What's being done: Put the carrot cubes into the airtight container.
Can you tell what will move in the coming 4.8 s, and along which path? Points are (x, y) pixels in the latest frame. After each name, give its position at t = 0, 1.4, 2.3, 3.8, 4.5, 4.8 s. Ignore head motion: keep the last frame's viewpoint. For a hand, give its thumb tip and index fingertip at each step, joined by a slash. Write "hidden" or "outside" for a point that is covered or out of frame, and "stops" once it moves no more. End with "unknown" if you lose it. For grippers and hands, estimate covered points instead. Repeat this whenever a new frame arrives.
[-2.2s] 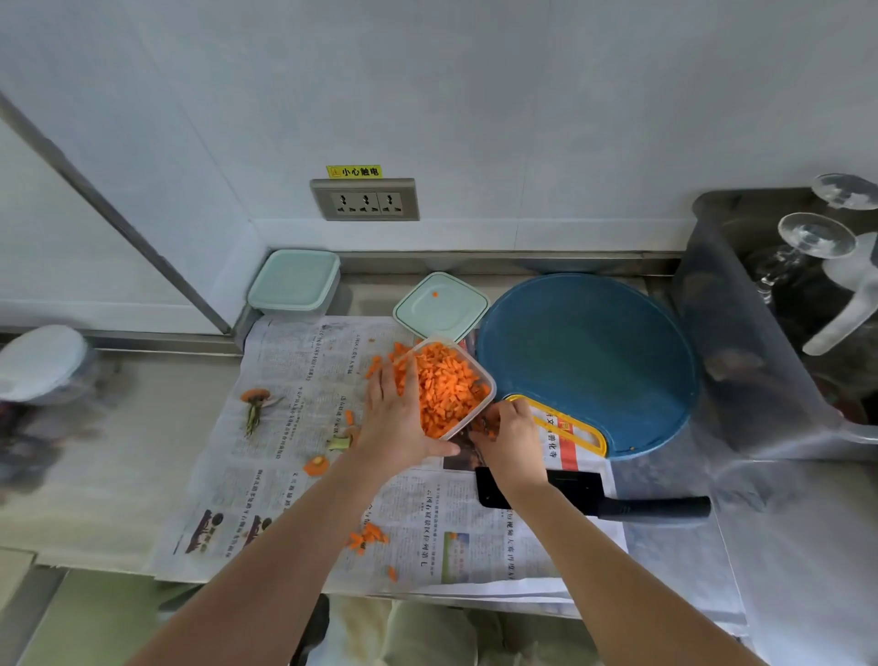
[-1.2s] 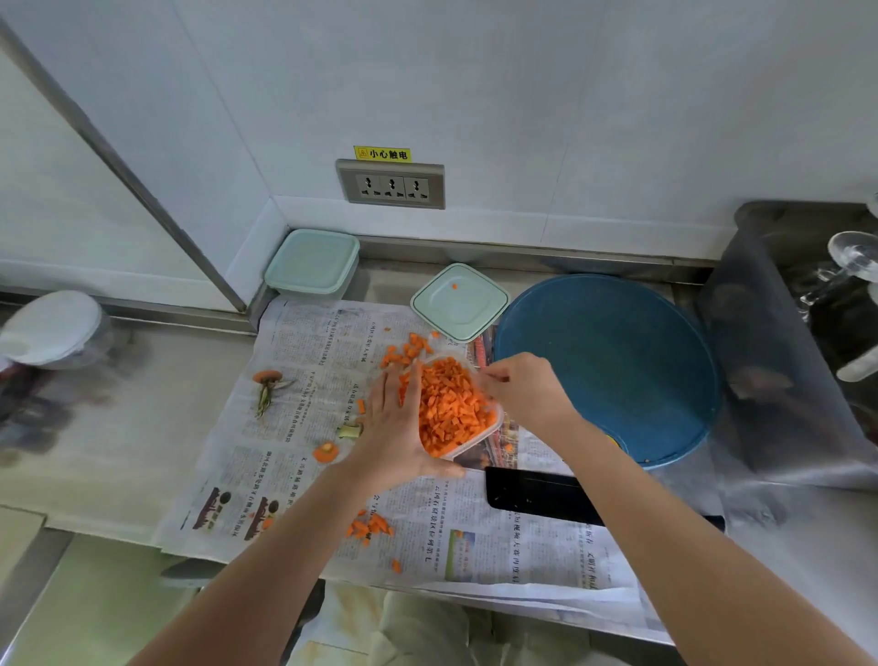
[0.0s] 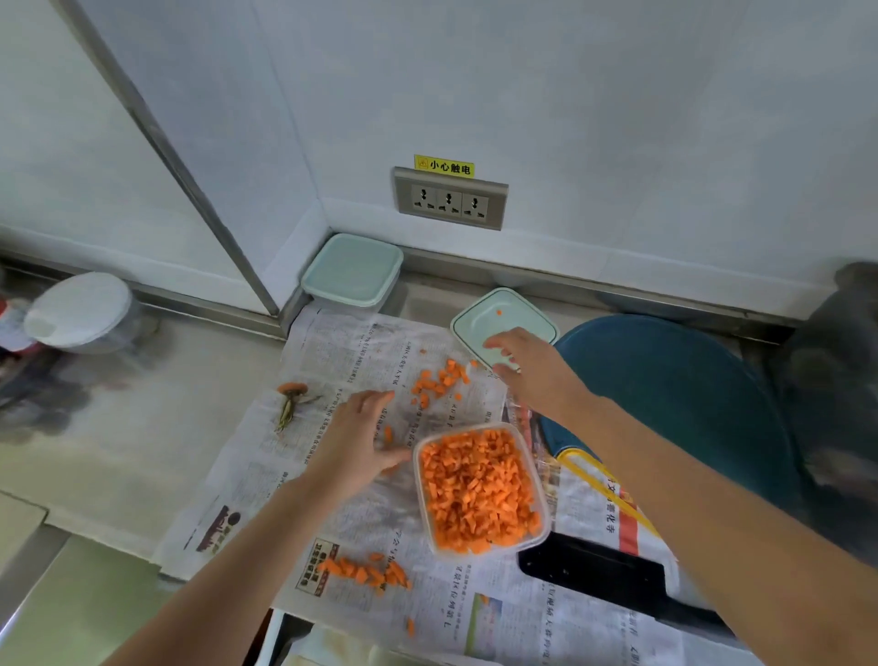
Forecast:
handful of loose carrot cubes: (440, 380) hidden (460, 391) hidden hidden hidden
small cluster of loose carrot cubes: (368, 571) (368, 571) (368, 571) (368, 571) (370, 555) (339, 551)
left hand: (413, 449)/(394, 383) (396, 411)/(394, 408) (405, 452)/(409, 431) (398, 476)/(391, 497) (394, 464)/(409, 442) (305, 530)/(294, 483)
right hand: (494, 367)/(484, 347) (419, 349)/(449, 375) (442, 407)/(430, 356) (531, 490)/(527, 486) (419, 626)/(380, 573) (386, 619)/(334, 563)

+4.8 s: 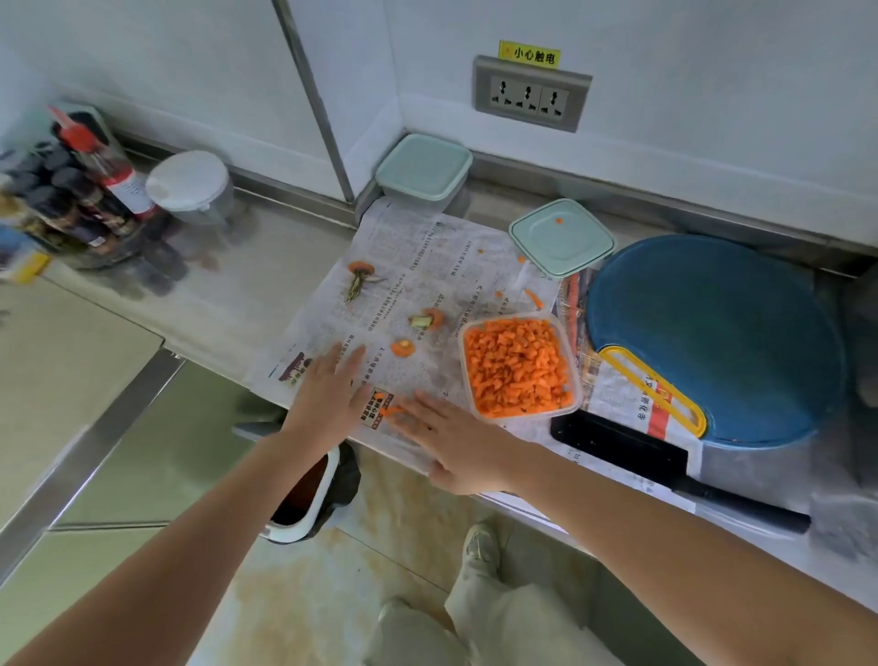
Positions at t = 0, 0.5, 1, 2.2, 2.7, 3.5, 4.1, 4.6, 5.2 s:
clear square container of diced carrots: (519, 365) (519, 365) (519, 365) (519, 365) (519, 365) (519, 365) (498, 366) stops
mint green square lid: (561, 238) (561, 238) (561, 238) (561, 238) (561, 238) (561, 238) (561, 238) (558, 236) (573, 220)
small cluster of loose carrot cubes: (390, 411) (366, 406) (344, 401) hidden hidden hidden hidden hidden hidden
left hand: (366, 379)/(359, 343) (351, 405)/(353, 396) (352, 407)/(353, 404) (495, 433)/(475, 416) (492, 462)/(489, 456) (469, 343)/(468, 310) (452, 358)/(452, 329) (453, 356)/(454, 326) (448, 359)/(448, 332)
right hand: (428, 457)/(390, 405) (401, 449)/(390, 423) (492, 457)/(452, 449) (537, 346)/(533, 346) (564, 310)/(557, 294) (540, 296)/(541, 286) (527, 309)/(534, 293) (555, 260)/(570, 257) (593, 241)/(593, 222)

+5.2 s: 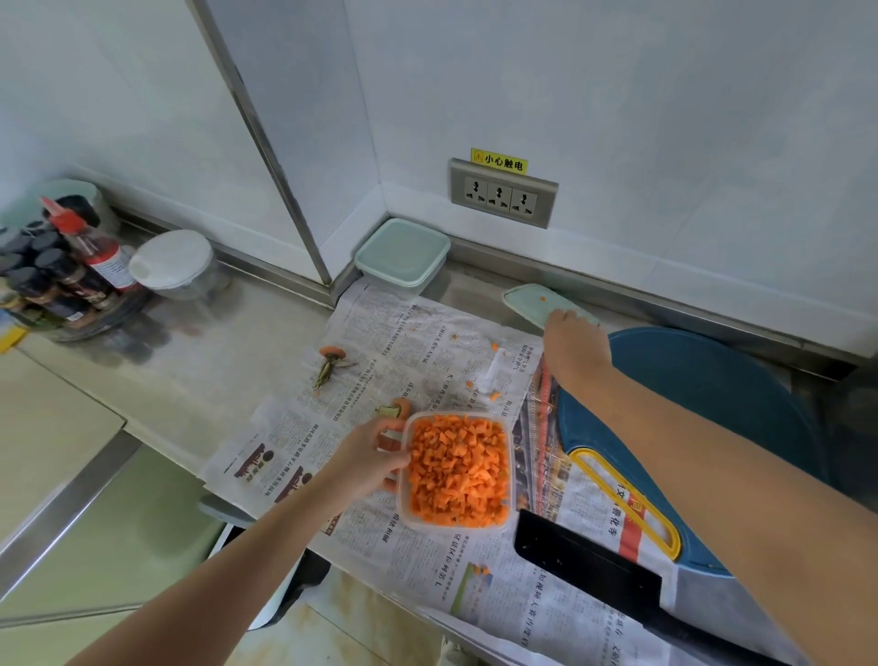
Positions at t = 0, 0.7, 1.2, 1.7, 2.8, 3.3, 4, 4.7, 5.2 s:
clear square container of diced carrots: (457, 471) (465, 475) (462, 474) (462, 486) (470, 443) (469, 457) (439, 497) (434, 483) (445, 418)
mint green square lid: (549, 308) (469, 465) (462, 462) (462, 489) (470, 434) (469, 450) (439, 491) (434, 476) (445, 409)
left hand: (410, 461)/(412, 429) (403, 413)/(424, 447) (421, 435)/(418, 412) (420, 459)/(417, 411) (427, 378)/(426, 369) (434, 401)/(423, 386) (393, 435)/(419, 453) (373, 410)/(399, 442) (379, 385)/(405, 394)
right hand: (564, 337)/(564, 315) (509, 427)/(508, 420) (512, 416)/(497, 444) (505, 434)/(495, 423) (539, 393)/(530, 370) (530, 412)/(524, 389) (493, 413)/(465, 443) (481, 394)/(459, 436) (516, 380)/(503, 440)

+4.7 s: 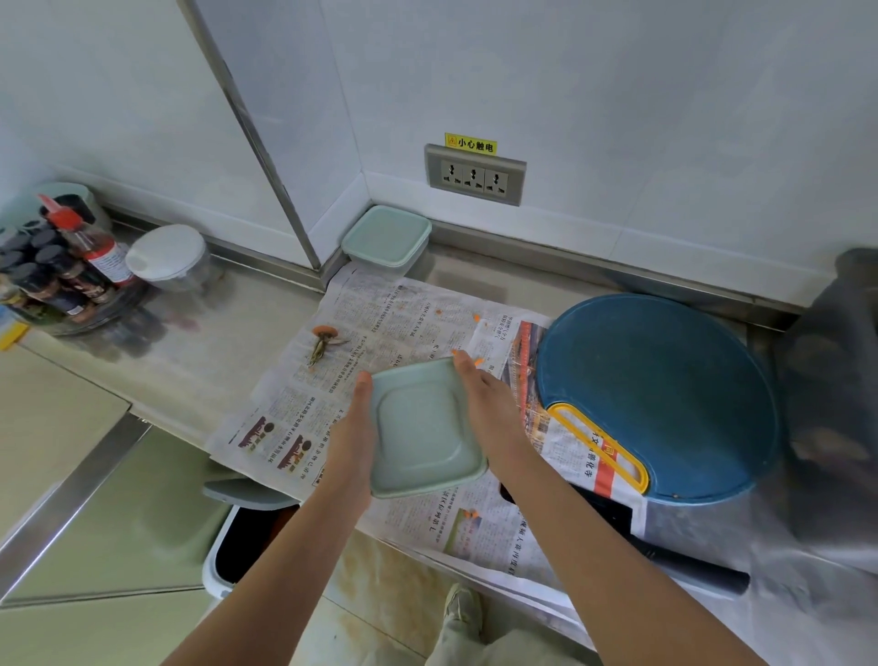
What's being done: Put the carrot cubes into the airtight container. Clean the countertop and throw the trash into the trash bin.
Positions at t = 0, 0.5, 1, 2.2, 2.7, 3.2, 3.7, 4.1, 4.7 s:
clear square container of diced carrots: (424, 431) (430, 371) (446, 338) (453, 263) stops
mint green square lid: (424, 426) (430, 364) (446, 332) (455, 255) stops
left hand: (366, 368)/(391, 400) (370, 343)/(394, 356) (396, 305)/(422, 339) (447, 275)/(430, 256) (400, 346)/(403, 320) (453, 423)/(458, 388) (487, 520)/(489, 514) (446, 474)/(447, 471) (434, 469)/(442, 469)
right hand: (462, 349)/(445, 390) (492, 333)/(483, 387) (506, 305)/(488, 332) (504, 275)/(495, 282) (446, 346)/(436, 336) (525, 424)/(533, 423) (624, 505)/(646, 504) (679, 516)/(682, 503) (676, 506)/(671, 506)

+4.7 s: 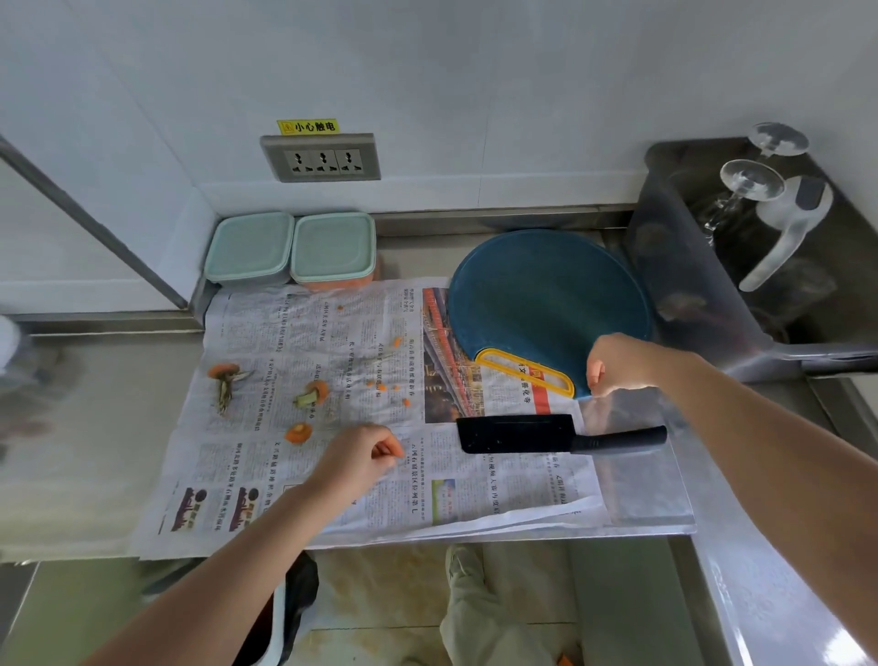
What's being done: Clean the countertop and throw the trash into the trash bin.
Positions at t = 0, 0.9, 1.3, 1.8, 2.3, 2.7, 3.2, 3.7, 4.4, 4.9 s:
carrot top with long withered stems: (224, 383) (224, 383) (223, 373) (278, 391) (279, 389) (279, 390) (276, 424) (274, 429) (281, 491) (278, 490)
carrot top with short green stub: (311, 395) (311, 395) (311, 395) (311, 395) (311, 395) (311, 395) (311, 395) (311, 395) (307, 432) (303, 460)
round carrot end slice: (298, 433) (298, 433) (298, 433) (298, 433) (298, 433) (298, 433) (298, 433) (298, 433) (305, 470) (307, 469)
left hand: (394, 458)/(401, 454) (287, 428)/(278, 400) (252, 398)/(219, 368) (273, 390)/(265, 365) (263, 388)/(270, 369) (254, 389)/(246, 367) (228, 421)/(219, 387) (225, 428)/(217, 387) (221, 415)/(214, 386) (227, 478)/(214, 444)
right hand: (599, 396)/(596, 398) (366, 407)/(347, 387) (361, 382)/(371, 348) (398, 380)/(422, 343) (360, 351)/(385, 318) (370, 314)/(396, 285) (285, 402)/(269, 394) (308, 376)/(295, 369) (286, 444)/(275, 450) (292, 448)/(281, 420)

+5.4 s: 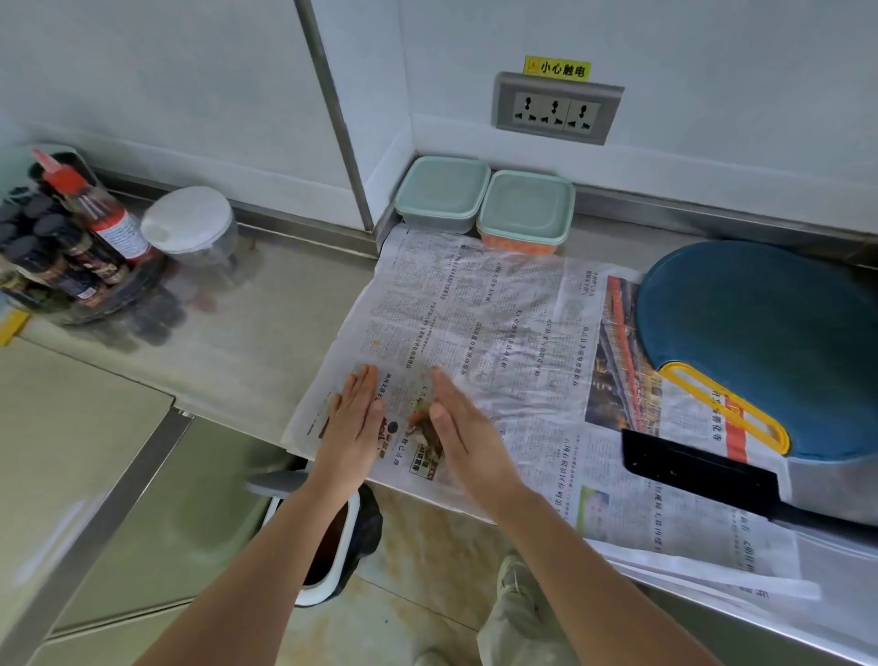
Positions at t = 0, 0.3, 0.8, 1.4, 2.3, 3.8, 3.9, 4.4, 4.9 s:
carrot top with long withered stems: (424, 430) (426, 433) (441, 471) (446, 474) (434, 527) (432, 526) (431, 527) (417, 534) (415, 544)
carrot top with short green stub: (442, 416) (436, 418) (454, 432) (454, 427) hidden (464, 481) (462, 479) (447, 499) (432, 518)
round carrot end slice: (451, 423) (452, 424) (461, 444) hidden hidden (455, 488) (454, 485) (436, 497) (418, 510)
left hand: (377, 398)/(371, 365) (360, 390)/(356, 360) (359, 388)/(356, 359) (377, 497)/(400, 531) (437, 511)/(470, 519) (438, 510)/(473, 524) (441, 514)/(473, 526) (425, 503)/(455, 517) (428, 507)/(455, 523)
right hand: (431, 402)/(431, 365) (382, 355)/(374, 326) (481, 407)/(458, 392) (449, 444)/(463, 391) (420, 458)/(416, 471) (463, 441)/(445, 440) (465, 457)/(446, 440) (423, 508)/(410, 485) (431, 469)/(404, 467)

